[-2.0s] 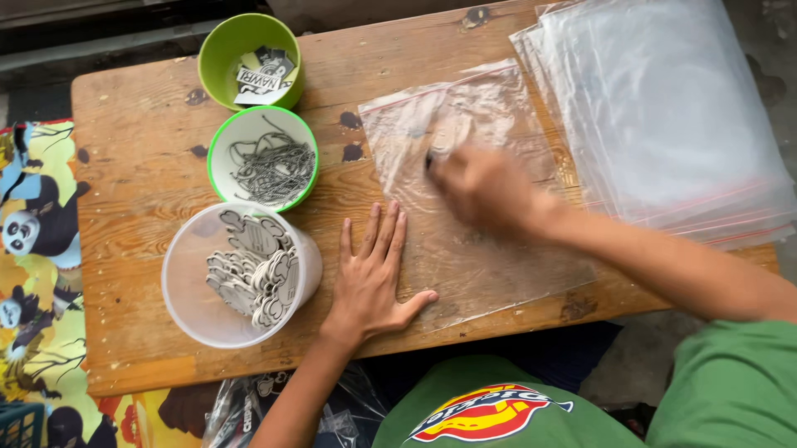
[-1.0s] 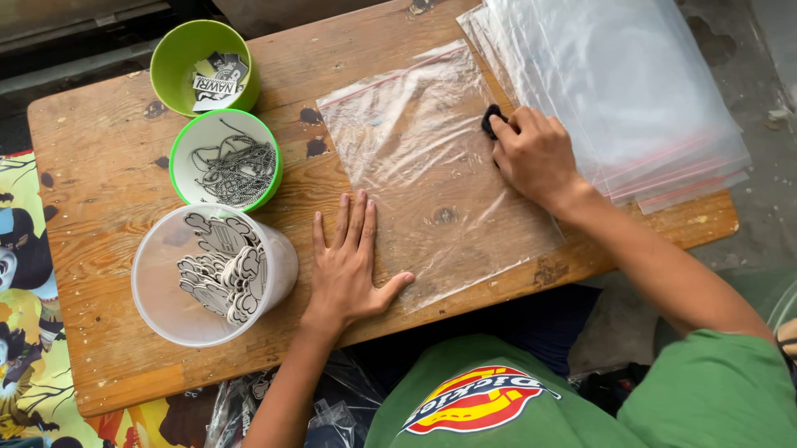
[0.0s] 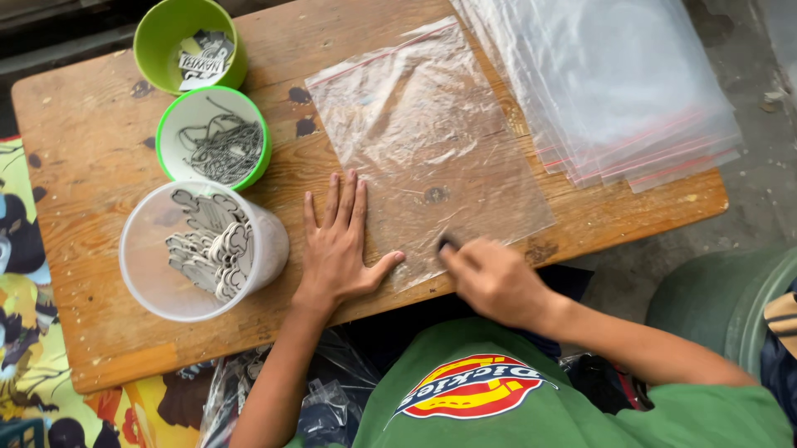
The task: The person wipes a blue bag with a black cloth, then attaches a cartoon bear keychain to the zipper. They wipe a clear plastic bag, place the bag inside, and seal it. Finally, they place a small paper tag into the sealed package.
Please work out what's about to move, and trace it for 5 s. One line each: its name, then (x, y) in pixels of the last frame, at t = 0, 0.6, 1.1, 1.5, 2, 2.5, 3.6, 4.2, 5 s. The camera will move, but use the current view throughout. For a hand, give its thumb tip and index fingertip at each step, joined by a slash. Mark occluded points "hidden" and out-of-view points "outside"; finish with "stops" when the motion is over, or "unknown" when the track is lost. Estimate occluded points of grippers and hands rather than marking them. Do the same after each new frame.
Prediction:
black cloth: (447, 244) (357, 252) (293, 124) (394, 65) (632, 51) (528, 141) stops
clear plastic zip bag: (426, 152) (426, 152) (426, 152) (426, 152) (441, 160) (433, 140) (399, 138) (204, 355) (204, 355)
left hand: (406, 259)/(364, 182) (377, 240)/(361, 183) (400, 271)/(349, 182) (383, 245)/(383, 208) (409, 220)/(415, 216) (286, 93)/(322, 95) (397, 237)/(391, 219) (453, 275)/(407, 223) (560, 109)/(534, 65)
right hand: (457, 271)/(440, 251) (398, 265)/(385, 255) (333, 135)/(322, 126) (431, 60)/(412, 44) (581, 122)/(572, 87) (513, 171)/(505, 175) (467, 200)/(457, 198) (521, 242)/(525, 197) outside

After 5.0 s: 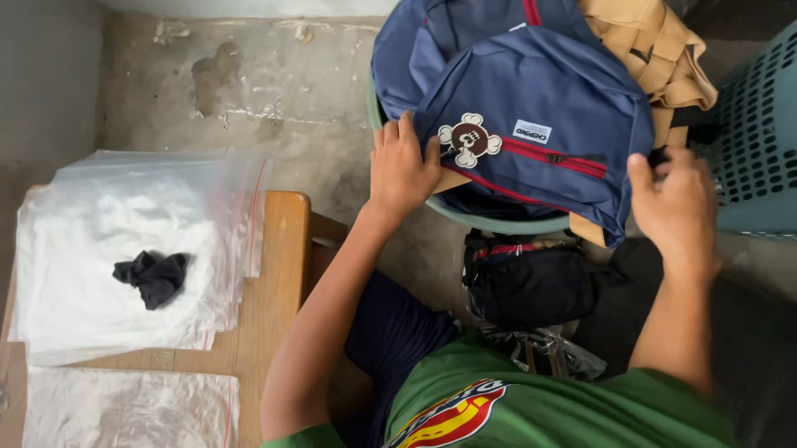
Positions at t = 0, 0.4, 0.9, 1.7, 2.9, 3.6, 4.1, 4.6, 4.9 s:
clear plastic zip bag: (131, 413) (131, 413) (131, 413) (131, 413) (131, 413) (304, 185) (312, 170) (300, 170) (299, 166)
blue bag with red zipper and bear keychain: (536, 131) (519, 149) (433, 209) (350, 227) (317, 248) (425, 226) (443, 275) (427, 278) (417, 278)
left hand: (435, 141)/(410, 113) (420, 153)/(410, 157) (296, 199)/(342, 180) (295, 205)/(265, 185) (307, 207)/(311, 205) (353, 285)/(341, 273) (351, 250)/(353, 242) (324, 217)/(327, 223) (325, 211)/(323, 214)
right hand: (638, 161)/(662, 152) (612, 154)/(634, 174) (523, 223)/(528, 180) (423, 241)/(448, 244) (313, 295)/(341, 250) (457, 233)/(445, 185) (467, 270)/(450, 219) (461, 278)/(435, 234) (455, 280)/(428, 236)

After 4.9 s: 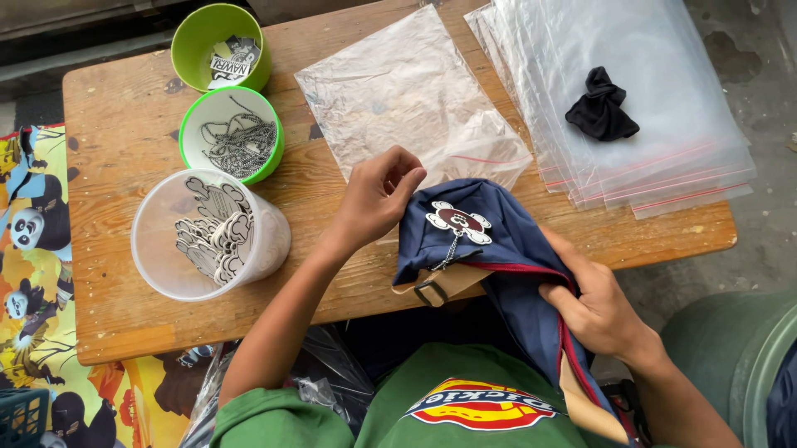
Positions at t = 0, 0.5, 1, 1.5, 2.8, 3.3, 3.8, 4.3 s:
clear plastic zip bag: (408, 112) (389, 100) (378, 95) (356, 99) (415, 87) (410, 86) (416, 87) (416, 97)
blue bag with red zipper and bear keychain: (504, 268) (501, 241) (471, 240) (466, 250) (443, 221) (439, 204) (438, 189) (439, 172)
left hand: (423, 169)/(420, 172) (437, 172)/(433, 166) (424, 176)/(419, 174) (403, 230)/(384, 196) (378, 201)/(375, 175) (385, 208)/(361, 164) (388, 202)/(375, 188) (387, 196)/(383, 198)
right hand: (547, 282)/(531, 226) (527, 239)/(529, 180) (471, 244)/(481, 176) (476, 164)/(464, 124) (515, 182)/(506, 150) (504, 176)/(513, 150) (512, 163)/(518, 161) (507, 176)/(512, 166)

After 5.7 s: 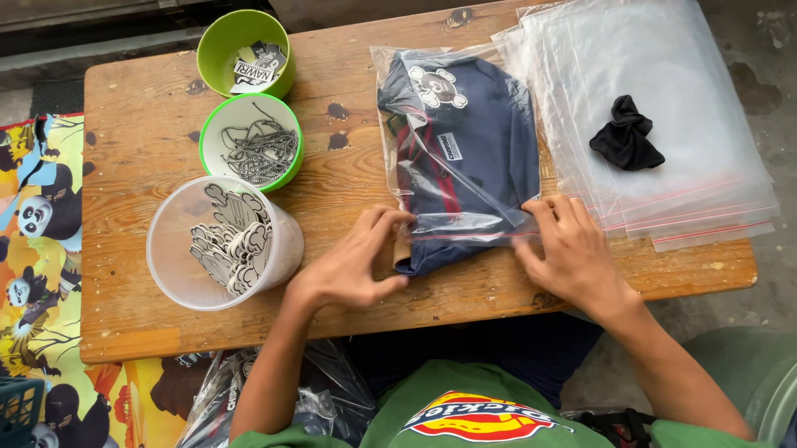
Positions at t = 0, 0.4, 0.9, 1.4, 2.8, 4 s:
clear plastic zip bag: (458, 141) (459, 146) (464, 148) (465, 149) (468, 158) (469, 162)
blue bag with red zipper and bear keychain: (461, 159) (462, 152) (465, 148) (468, 147) (473, 173) (480, 197)
left hand: (404, 287)/(412, 219) (428, 247)/(407, 232) (395, 263)/(398, 235) (422, 257)/(394, 231) (436, 205)/(411, 200) (456, 212)/(447, 138)
right hand: (514, 239)/(525, 207) (504, 239)/(521, 216) (500, 208)/(527, 217) (522, 235)/(533, 226) (460, 266)/(464, 251) (443, 242)/(447, 193)

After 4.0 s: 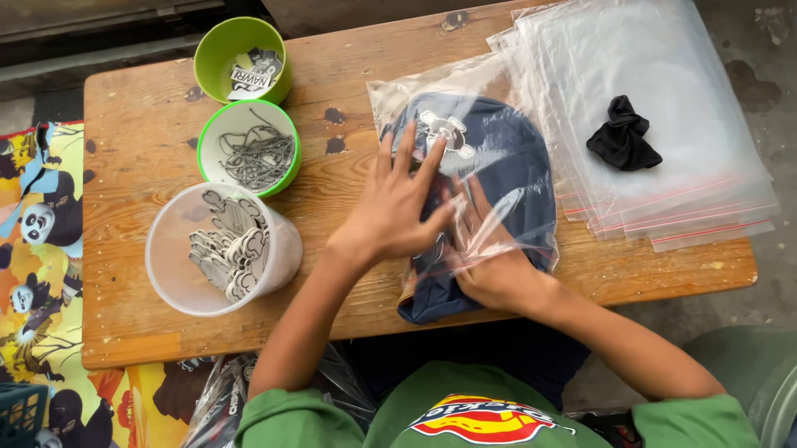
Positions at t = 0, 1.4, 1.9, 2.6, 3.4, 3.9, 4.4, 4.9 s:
clear plastic zip bag: (466, 164) (453, 152) (458, 156) (463, 152) (457, 153) (460, 152) (459, 156) (467, 161)
blue bag with red zipper and bear keychain: (477, 199) (460, 180) (465, 178) (471, 168) (463, 155) (463, 152) (463, 153) (468, 157)
left hand: (454, 215)/(444, 141) (452, 267)/(475, 227) (432, 297)/(405, 212) (432, 284)/(418, 237) (429, 278)/(413, 248) (430, 279)/(402, 251) (409, 259)/(399, 262) (423, 288)/(425, 261)
right hand: (441, 245)/(444, 196) (381, 188)/(373, 143) (396, 190)/(394, 130) (420, 190)/(449, 155) (449, 203)/(446, 176) (505, 265)/(514, 263) (559, 244)/(567, 248) (557, 276)/(579, 251)

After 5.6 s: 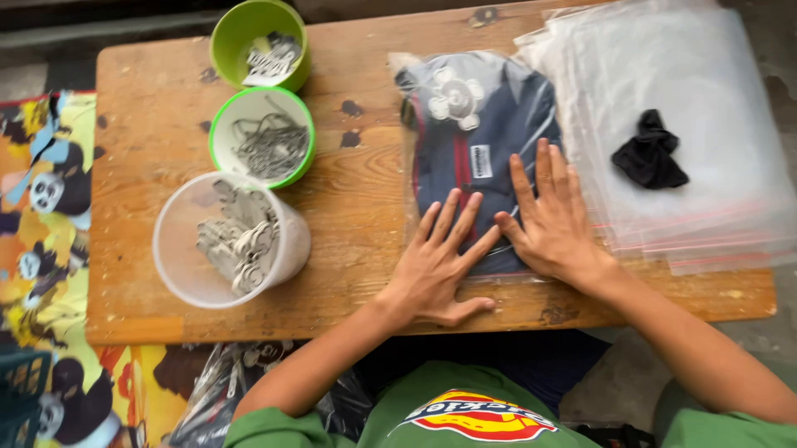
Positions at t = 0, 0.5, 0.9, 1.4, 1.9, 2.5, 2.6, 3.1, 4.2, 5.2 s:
small white NAWRI paper tag: hidden hidden hidden hidden (247, 41) (425, 237) (481, 263) (501, 307) (456, 178) (456, 178)
left hand: (496, 307)/(503, 227) (258, 257)/(242, 220) (261, 199)/(238, 144) (260, 199)/(239, 148) (249, 198)/(233, 151) (387, 238)/(385, 207) (449, 257)/(452, 226) (465, 272)/(470, 270) (474, 275)/(496, 256) (472, 270)/(484, 252)
right hand: (497, 214)/(514, 156) (328, 146)/(346, 141) (270, 56)/(268, 58) (279, 65)/(282, 62) (249, 47)/(250, 51) (433, 270)/(422, 248) (491, 301)/(475, 283) (520, 346)/(513, 327) (515, 310)/(529, 280) (589, 274)/(584, 273)

